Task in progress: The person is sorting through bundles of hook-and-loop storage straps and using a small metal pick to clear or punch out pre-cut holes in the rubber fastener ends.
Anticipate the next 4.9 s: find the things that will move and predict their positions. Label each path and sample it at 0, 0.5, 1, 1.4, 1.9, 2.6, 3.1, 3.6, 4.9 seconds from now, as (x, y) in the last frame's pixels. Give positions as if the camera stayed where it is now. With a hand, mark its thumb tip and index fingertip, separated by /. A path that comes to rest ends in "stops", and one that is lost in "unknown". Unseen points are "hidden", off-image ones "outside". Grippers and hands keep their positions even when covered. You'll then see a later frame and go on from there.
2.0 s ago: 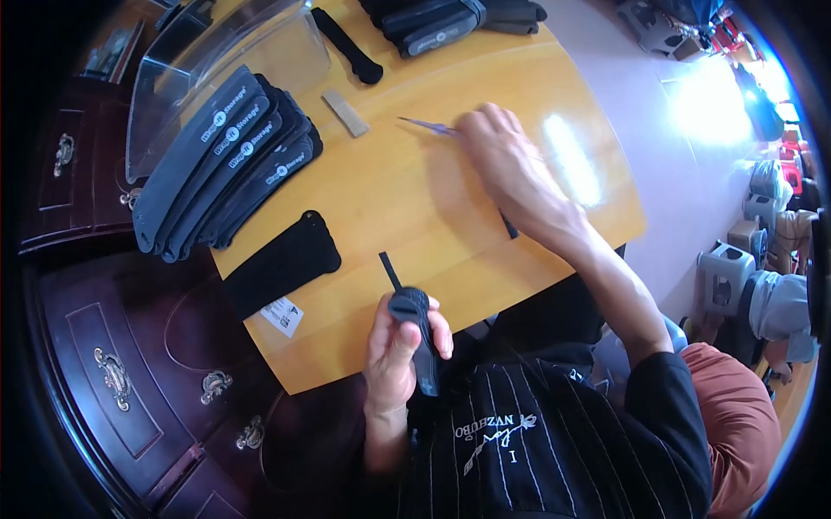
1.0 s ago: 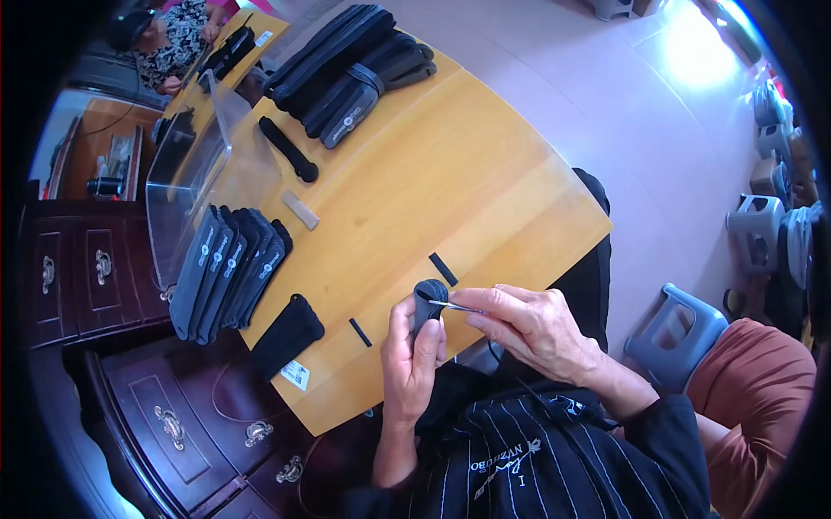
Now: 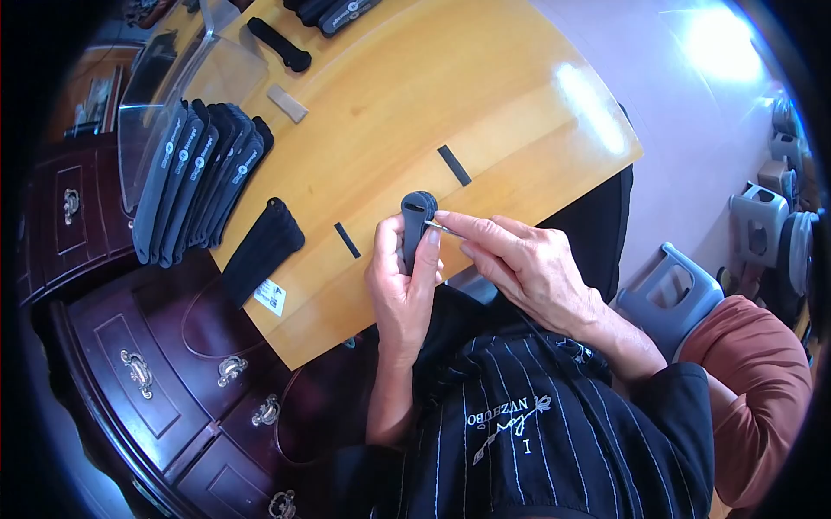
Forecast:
small metal pick with purple handle: (447, 231) (456, 213) (464, 224) (462, 221) (445, 212) (434, 204) (471, 225) (490, 243) (512, 262)
stack of gray hook-and-loop straps: (415, 236) (426, 231) (426, 231) (427, 229) (419, 225) (414, 223) (432, 247) (438, 279) (398, 233)
left hand: (430, 229)/(423, 222) (445, 222)/(426, 214) (444, 219)/(427, 216) (446, 220)/(429, 215) (440, 218)/(418, 210) (429, 211)/(416, 216) (448, 240)/(434, 237) (458, 288)/(450, 256) (485, 271)/(488, 253)
right hand: (471, 253)/(450, 217) (490, 240)/(463, 200) (489, 245)/(465, 209) (488, 244)/(463, 207) (471, 242)/(453, 198) (462, 232)/(442, 189) (491, 242)/(468, 205) (509, 254)/(480, 222) (530, 277)/(509, 248)

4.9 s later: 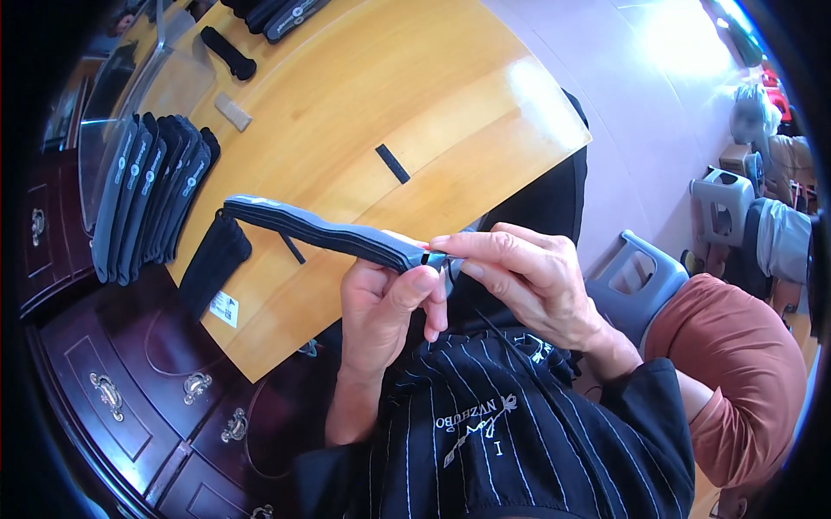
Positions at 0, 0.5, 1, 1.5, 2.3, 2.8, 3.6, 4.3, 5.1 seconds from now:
small metal pick with purple handle: (453, 258) (450, 261) (442, 266) (458, 250) (482, 232) (441, 296) (521, 230) (417, 88) (357, 29)
stack of gray hook-and-loop straps: (335, 236) (362, 223) (356, 221) (364, 231) (360, 214) (377, 165) (360, 161) (436, 202) (326, 215)
single gray hook-and-loop strap: hidden hidden hidden hidden hidden hidden (371, 182) (503, 22) (398, 4)
left hand: (423, 269)/(428, 251) (400, 279)/(424, 267) (400, 264)/(421, 262) (463, 307)/(468, 290) (437, 279)/(459, 272) (389, 293)/(438, 267) (380, 231)/(414, 252) (405, 280)/(426, 322) (338, 289)/(385, 263)
right hand: (473, 272)/(448, 244) (464, 277)/(441, 236) (461, 276)/(435, 239) (487, 214)/(456, 219) (458, 263)/(463, 260) (433, 314)/(444, 297) (458, 313)/(477, 164) outside (373, 31)/(377, 22)

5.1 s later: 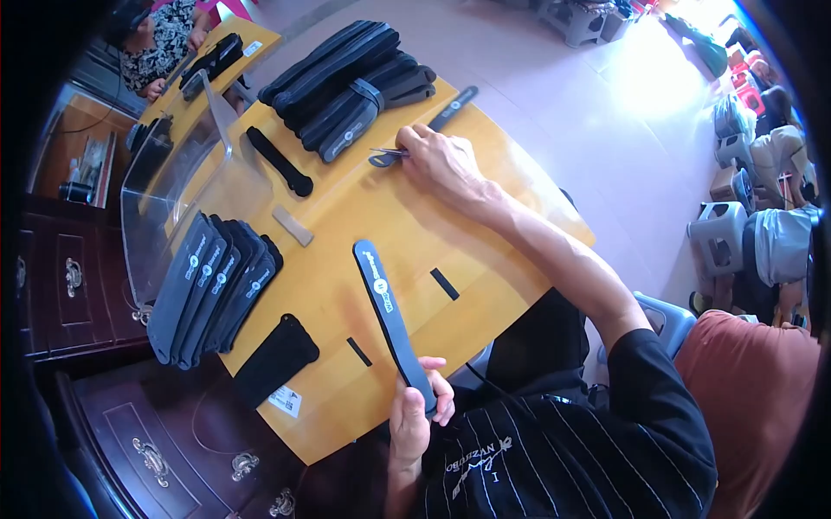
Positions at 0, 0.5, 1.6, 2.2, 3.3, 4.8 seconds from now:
small metal pick with purple handle: (397, 153) (410, 159) (490, 332) (479, 333) (470, 332) (513, 337)
stack of gray hook-and-loop straps: (393, 327) (383, 348) (398, 340) (408, 365) (449, 397) (441, 347)
single gray hook-and-loop strap: (430, 128) (427, 144) (417, 142) stops
left hand: (410, 387)/(442, 363) (421, 395)/(437, 363) (440, 325)/(430, 311) (449, 334)/(426, 324) (453, 337)/(435, 348) (523, 345)/(496, 307)
right hand: (411, 155)/(413, 146) (410, 172)/(411, 148) (498, 343)/(490, 325) (494, 347)/(483, 325) (481, 347)/(467, 327) (534, 343)/(526, 328)

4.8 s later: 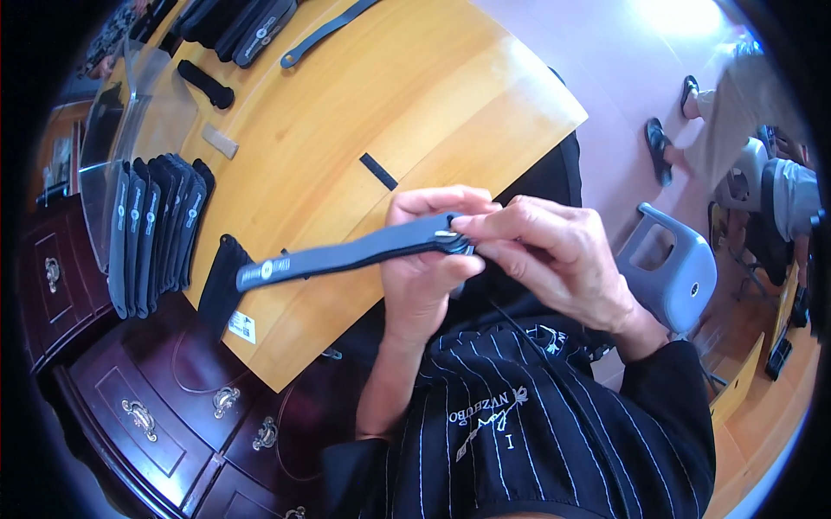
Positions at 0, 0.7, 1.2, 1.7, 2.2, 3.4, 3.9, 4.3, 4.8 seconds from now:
small metal pick with purple handle: (460, 237) (460, 237) (426, 248) (392, 220) hidden hidden hidden (362, 39) (368, 24)
stack of gray hook-and-loop straps: (357, 253) (340, 251) (336, 206) (346, 219) (294, 220) (452, 220) (330, 254) (299, 254) (294, 247)
single gray hook-and-loop strap: hidden hidden hidden hidden hidden (521, 31) outside (418, 3) (357, 38)
left hand: (471, 248)/(440, 196) (459, 247)/(447, 226) (429, 253)/(446, 236) (407, 279)/(438, 296) (349, 270)/(368, 269) (421, 293)/(458, 319) (335, 337)/(401, 336) (301, 331)/(363, 301) (301, 318)/(353, 280)
right hand: (491, 246)/(477, 225) (485, 249)/(463, 222) (462, 256)/(434, 224) (448, 229)/(420, 197) (424, 313)/(399, 293) outside outside (386, 48)/(391, 37) (370, 36)/(368, 21)

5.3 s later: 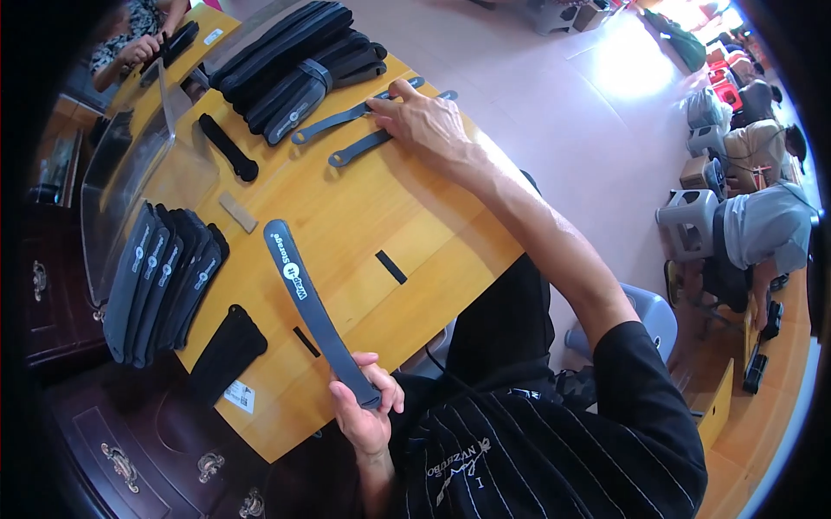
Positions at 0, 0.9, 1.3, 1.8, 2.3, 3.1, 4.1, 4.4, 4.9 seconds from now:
small metal pick with purple handle: (370, 113) (421, 334) (424, 313) (411, 314) (403, 318) (397, 316) (367, 297) (365, 308) (398, 290)
stack of gray hook-and-loop straps: (316, 318) (303, 328) (327, 330) (321, 338) (314, 351) (365, 400) (359, 357) (358, 378) (349, 381)
left hand: (324, 387)/(370, 356) (346, 325)/(342, 290) (361, 312)/(352, 284) (361, 312)/(345, 292) (355, 321)/(337, 296) (377, 332)/(350, 322) (358, 321)/(346, 308) (358, 323)/(342, 317) (384, 323)/(360, 311)
right hand: (379, 121)/(376, 107) (441, 345)/(428, 323) (435, 325)/(427, 306) (428, 326)/(418, 308) (421, 331)/(412, 313) (416, 330)/(401, 307) (386, 315)/(376, 292) (387, 317)/(369, 299) (411, 298)/(397, 273)

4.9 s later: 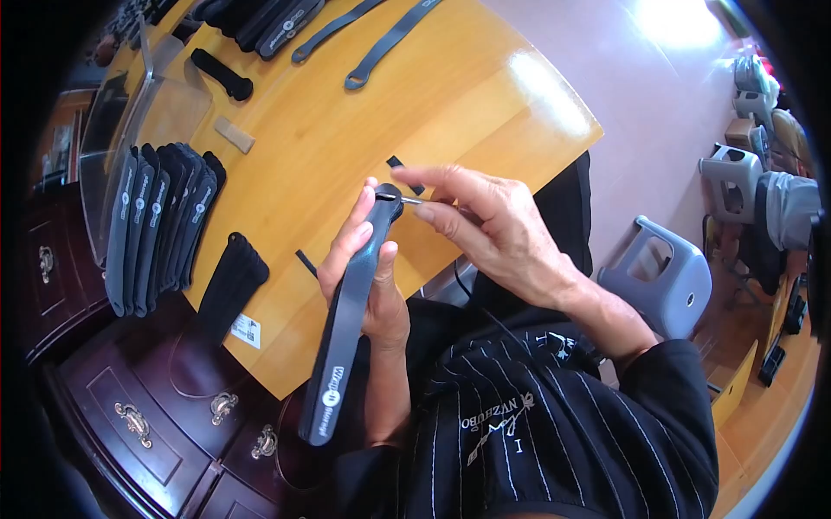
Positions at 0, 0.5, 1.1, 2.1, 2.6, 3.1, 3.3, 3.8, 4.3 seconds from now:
small metal pick with purple handle: (412, 201) (472, 217) (491, 223) (457, 239) (450, 253) (447, 153) (446, 123) (442, 68) (441, 77)
stack of gray hook-and-loop straps: (348, 311) (355, 230) (360, 255) (355, 198) (396, 185) (482, 221) (386, 234) (292, 241) (270, 146)
single gray hook-and-loop strap: hidden hidden hidden (363, 200) (398, 194) (533, 34) outside (454, 39) (457, 43)
left hand: (393, 240)/(362, 225) (405, 231)/(407, 192) (483, 236)/(479, 217) (406, 283)/(398, 268) (377, 270)/(402, 244) (431, 291)/(463, 286) (358, 316)/(405, 287) (302, 306)/(343, 259) (280, 193)/(332, 172)
right hand: (427, 211)/(411, 180) (487, 231)/(465, 207) (517, 244)/(494, 209) (495, 247)/(467, 227) (437, 289)/(395, 215) outside outside (456, 73)/(463, 68) (456, 87)/(450, 74)

